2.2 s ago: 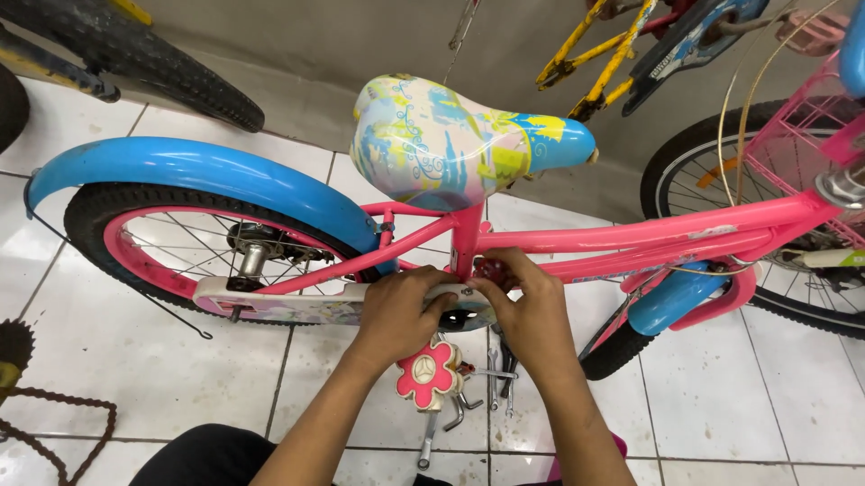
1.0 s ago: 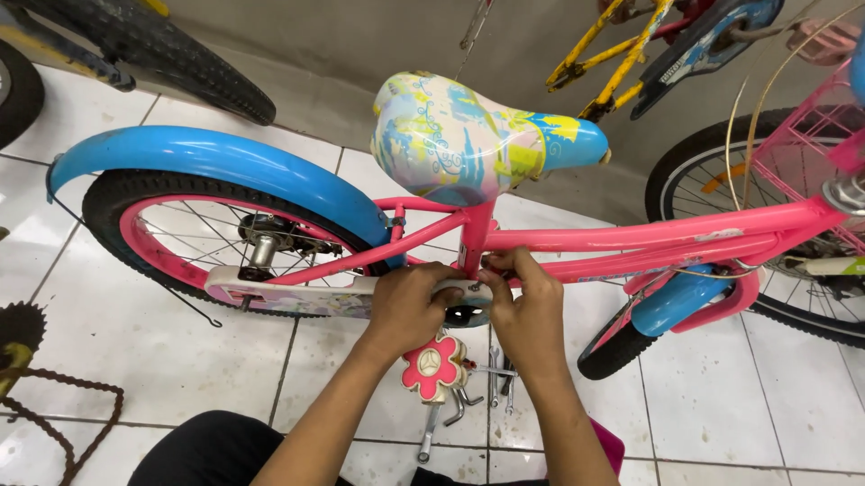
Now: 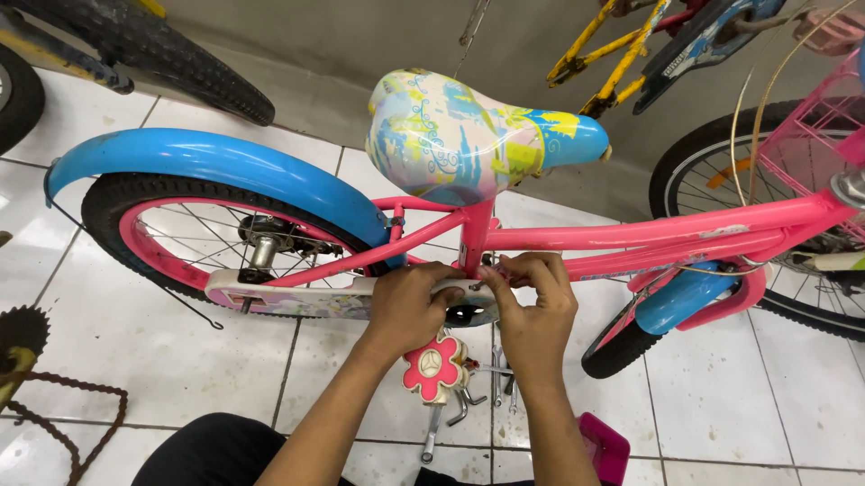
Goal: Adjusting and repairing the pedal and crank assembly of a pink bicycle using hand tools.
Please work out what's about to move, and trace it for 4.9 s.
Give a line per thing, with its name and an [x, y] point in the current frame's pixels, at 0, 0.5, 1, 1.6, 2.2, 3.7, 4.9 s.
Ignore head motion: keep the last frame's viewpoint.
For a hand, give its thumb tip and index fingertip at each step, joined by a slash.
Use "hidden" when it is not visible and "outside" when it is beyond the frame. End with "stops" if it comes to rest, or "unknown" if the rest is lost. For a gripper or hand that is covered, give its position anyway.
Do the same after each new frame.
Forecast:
right hand: [481, 268]/[499, 265] [482, 267]/[494, 255] [487, 266]/[500, 263] [490, 276]/[491, 266] [485, 275]/[499, 264] [498, 286]/[527, 259] [482, 277]/[509, 254]

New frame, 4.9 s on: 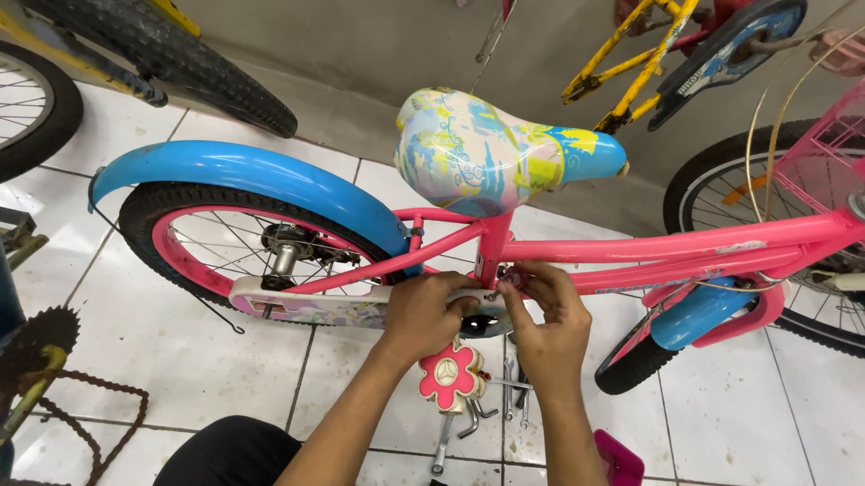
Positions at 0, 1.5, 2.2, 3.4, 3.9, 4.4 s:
right hand: [501, 286]/[528, 264] [507, 283]/[509, 259] [492, 288]/[511, 266] [514, 298]/[529, 280] [516, 303]/[530, 288] [515, 301]/[524, 281]

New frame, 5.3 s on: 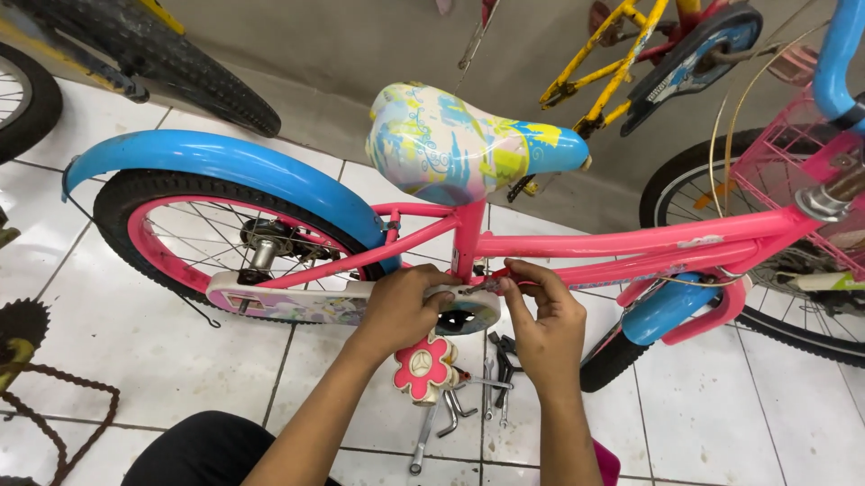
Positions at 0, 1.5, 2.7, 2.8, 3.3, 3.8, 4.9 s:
stubby red screwdriver: [497, 283] hidden [487, 270] stops
right hand: [504, 284]/[509, 266] [470, 275]/[481, 261] [483, 273]/[488, 254] [485, 275]/[487, 255] [476, 275]/[487, 258] [477, 276]/[492, 258] [479, 276]/[485, 252]

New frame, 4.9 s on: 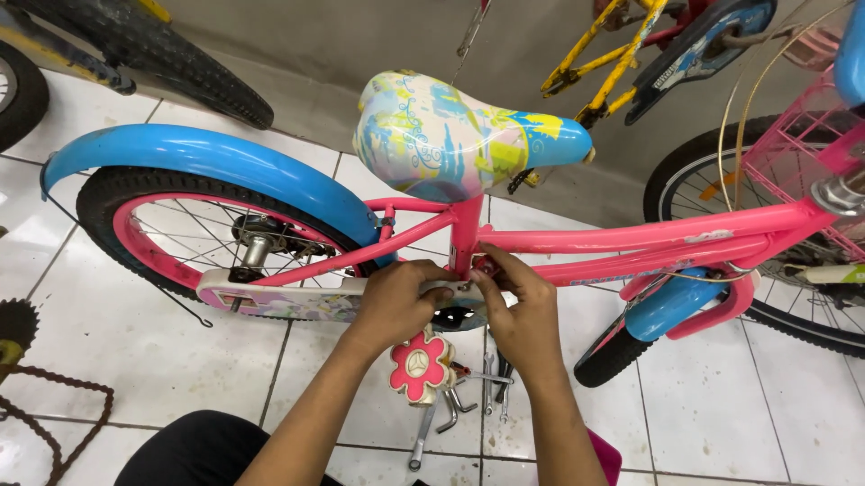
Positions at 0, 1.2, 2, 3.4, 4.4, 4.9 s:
stubby red screwdriver: [484, 267] [493, 286] [559, 327] [528, 394] stops
small silver ring wrench: [488, 383] [488, 383] [488, 383] [488, 383] [505, 391] [517, 395]
small silver wrench: [488, 378] [488, 378] [488, 378] [488, 377] [514, 377] [508, 377]
left hand: [449, 294]/[457, 283] [447, 292]/[456, 283] [460, 312]/[464, 283] [484, 370]/[483, 370] [502, 376]/[503, 373] [493, 370]/[495, 364]
right hand: [475, 273]/[482, 248] [458, 287]/[462, 281] [522, 317]/[526, 304] [490, 393]/[490, 388] [525, 404]/[512, 409] [542, 379]/[526, 370]

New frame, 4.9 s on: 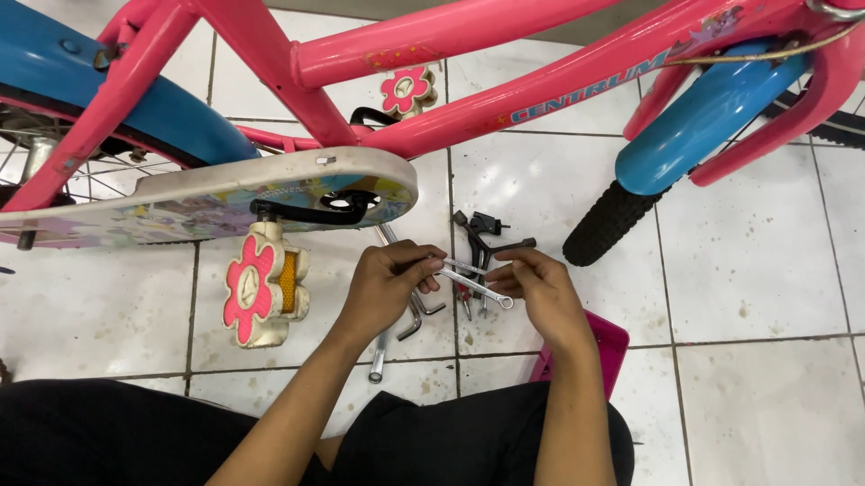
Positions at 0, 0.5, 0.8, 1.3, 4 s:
stubby red screwdriver: [462, 293] [462, 293] [462, 293] [462, 293] [388, 300]
small silver ring wrench: [478, 288] [472, 318] [459, 328] [448, 308] hidden
small silver wrench: [466, 267] [448, 273] [451, 270] [455, 266] hidden
left hand: [441, 263]/[445, 254] [445, 277]/[453, 268] [438, 284]/[445, 279] [430, 271]/[434, 271] unknown
right hand: [512, 263]/[492, 255] [450, 279]/[442, 270] [443, 285]/[429, 275] [479, 270]/[476, 260] [423, 292]/[421, 284]

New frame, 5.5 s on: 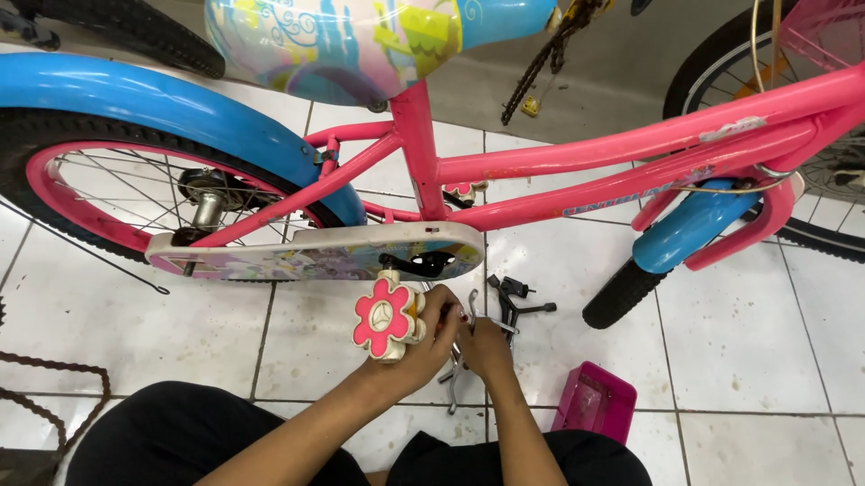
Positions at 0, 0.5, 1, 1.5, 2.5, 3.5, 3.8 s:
pink plastic tray: [595, 405] [595, 405] [598, 400] [650, 374] [479, 341] [478, 348] [483, 353]
small silver wrench: [497, 325] [499, 327] [539, 330] hidden hidden hidden hidden
long silver socket wrench: [457, 362] [480, 382] [480, 382] [480, 382] hidden hidden hidden
left hand: [458, 311]/[455, 310] [463, 317]/[459, 318] [532, 359]/[530, 367] [558, 355]/[554, 362] [463, 317]/[455, 316] [445, 327]/[459, 312] [446, 353]/[468, 323]
right hand: [465, 325]/[461, 341] [499, 341]/[507, 349] [602, 419]/[613, 416] [664, 400]/[652, 398] [507, 357]/[500, 373] [517, 339]/[532, 319] [470, 340]/[463, 311]

